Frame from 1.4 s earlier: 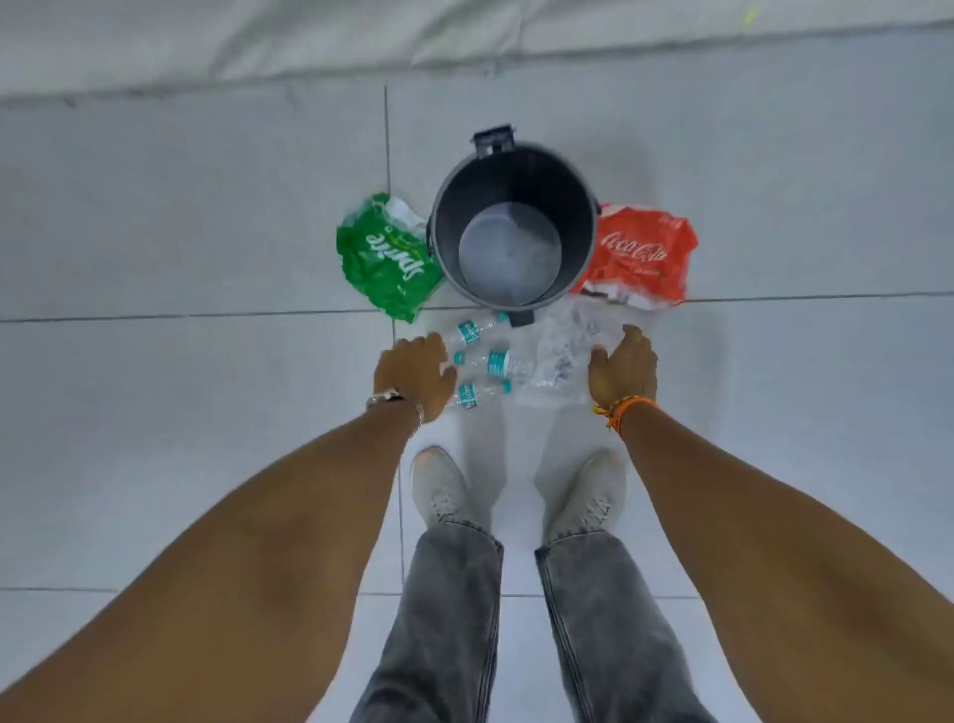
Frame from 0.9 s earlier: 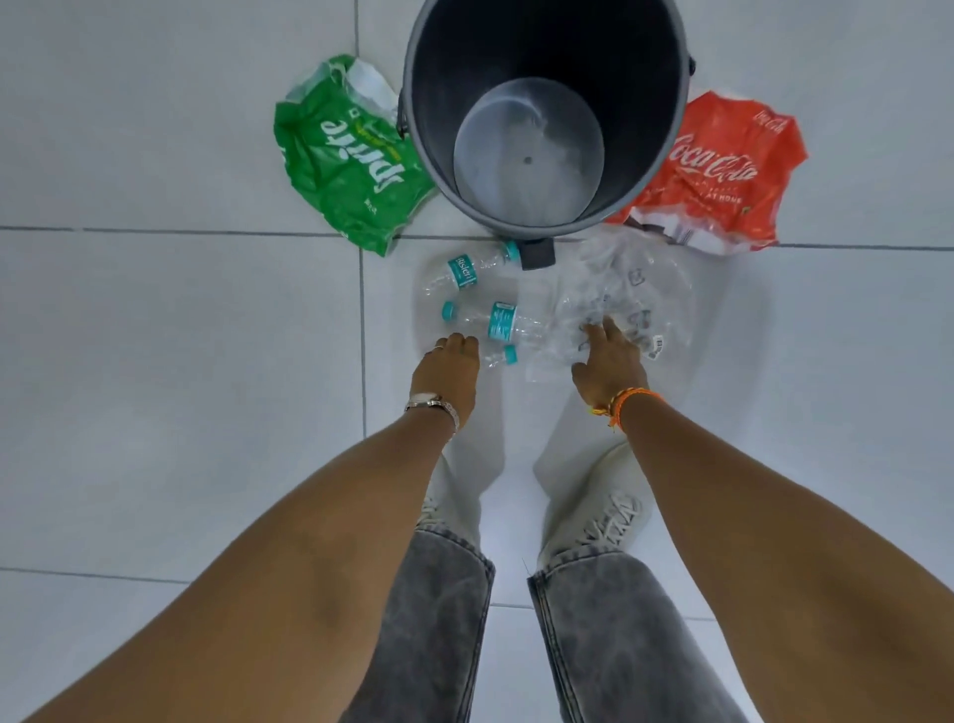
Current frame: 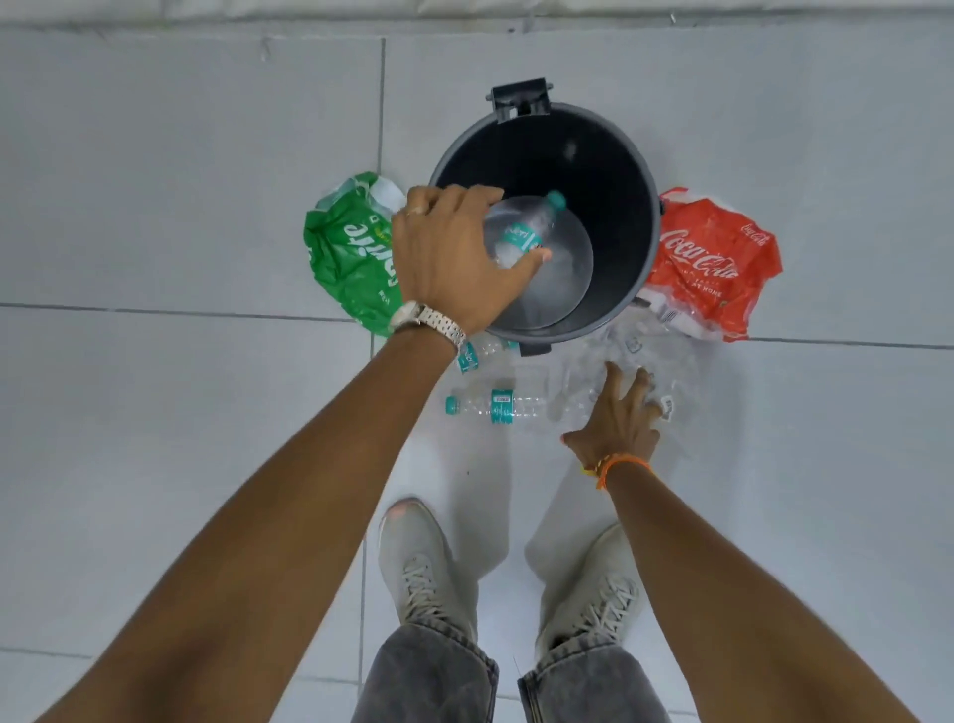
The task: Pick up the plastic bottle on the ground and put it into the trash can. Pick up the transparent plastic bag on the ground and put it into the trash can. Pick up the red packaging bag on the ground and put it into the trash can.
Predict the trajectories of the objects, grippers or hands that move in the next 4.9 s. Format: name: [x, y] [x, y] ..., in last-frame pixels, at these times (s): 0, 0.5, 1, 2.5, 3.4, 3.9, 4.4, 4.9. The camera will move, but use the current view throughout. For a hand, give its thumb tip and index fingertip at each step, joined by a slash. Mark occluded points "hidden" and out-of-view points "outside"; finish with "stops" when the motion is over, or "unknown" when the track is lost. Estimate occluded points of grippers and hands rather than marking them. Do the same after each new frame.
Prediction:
clear plastic bottle with teal label: [523, 236] [509, 249] [509, 249] hidden hidden hidden hidden hidden
clear plastic bottle with teal label: [502, 405] [493, 411] [561, 418] hidden hidden hidden hidden hidden
clear plastic bottle with teal label: [471, 355] [471, 355] [471, 355] [471, 355] [471, 355] [471, 355] [434, 338] [566, 236]
transparent plastic bag: [634, 373] [634, 373] [634, 373] [523, 198] [537, 165] stops
red Coca-Cola packaging bag: [710, 262] [710, 262] [710, 262] [710, 262] [849, 157] [506, 224] [474, 184] [474, 184]
left hand: [542, 251]/[496, 204] [471, 254]/[438, 207] [459, 263]/[440, 199] [458, 275]/[435, 193] [462, 259]/[430, 200] [412, 384]/[390, 338] [429, 364]/[410, 346] [572, 285]/[516, 211]
right hand: [567, 446]/[608, 374] [517, 413]/[500, 383] [538, 468]/[574, 410] [510, 266]/[530, 236] [780, 230]/[845, 166] [498, 288]/[493, 257] [601, 318]/[593, 291] [654, 284]/[650, 271]

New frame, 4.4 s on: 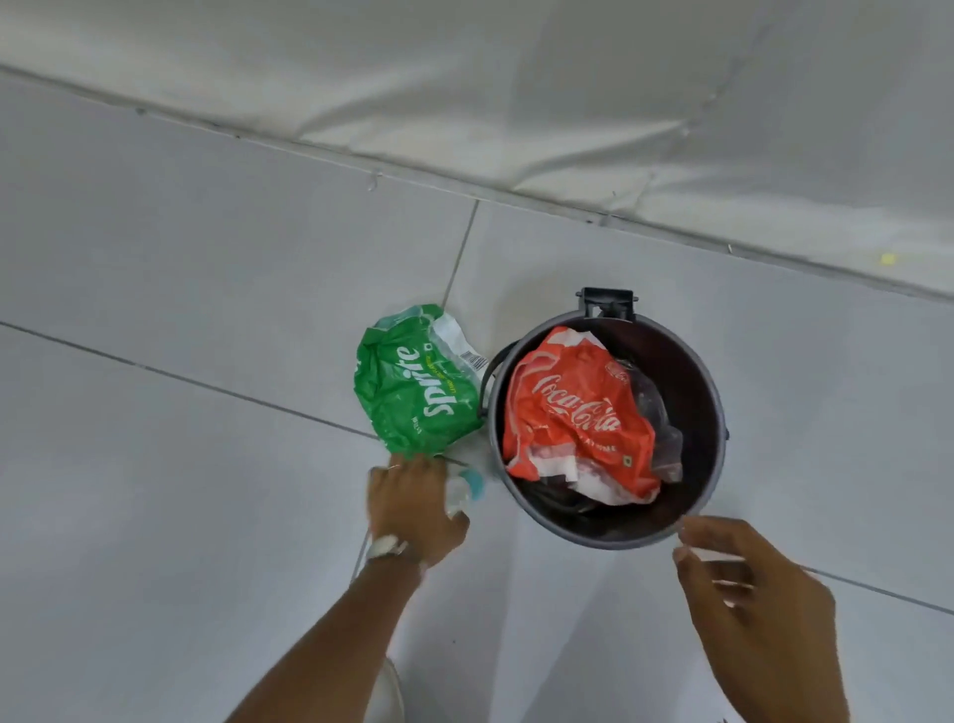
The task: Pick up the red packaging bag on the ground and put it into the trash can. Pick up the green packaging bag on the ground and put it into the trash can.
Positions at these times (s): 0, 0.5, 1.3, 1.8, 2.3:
clear plastic bottle with teal label: [461, 487] [645, 447] [608, 410] hidden hidden
green Sprite packaging bag: [419, 380] [419, 380] [422, 396] [626, 443] [594, 407]
left hand: [452, 521]/[436, 494] [650, 524]/[601, 427] [427, 428]/[401, 420] [593, 488]/[570, 427] [553, 495]/[553, 402]
right hand: [669, 557]/[669, 534] [734, 542]/[731, 528] [668, 508]/[697, 470] [775, 504]/[758, 461] [582, 448]/[583, 390]

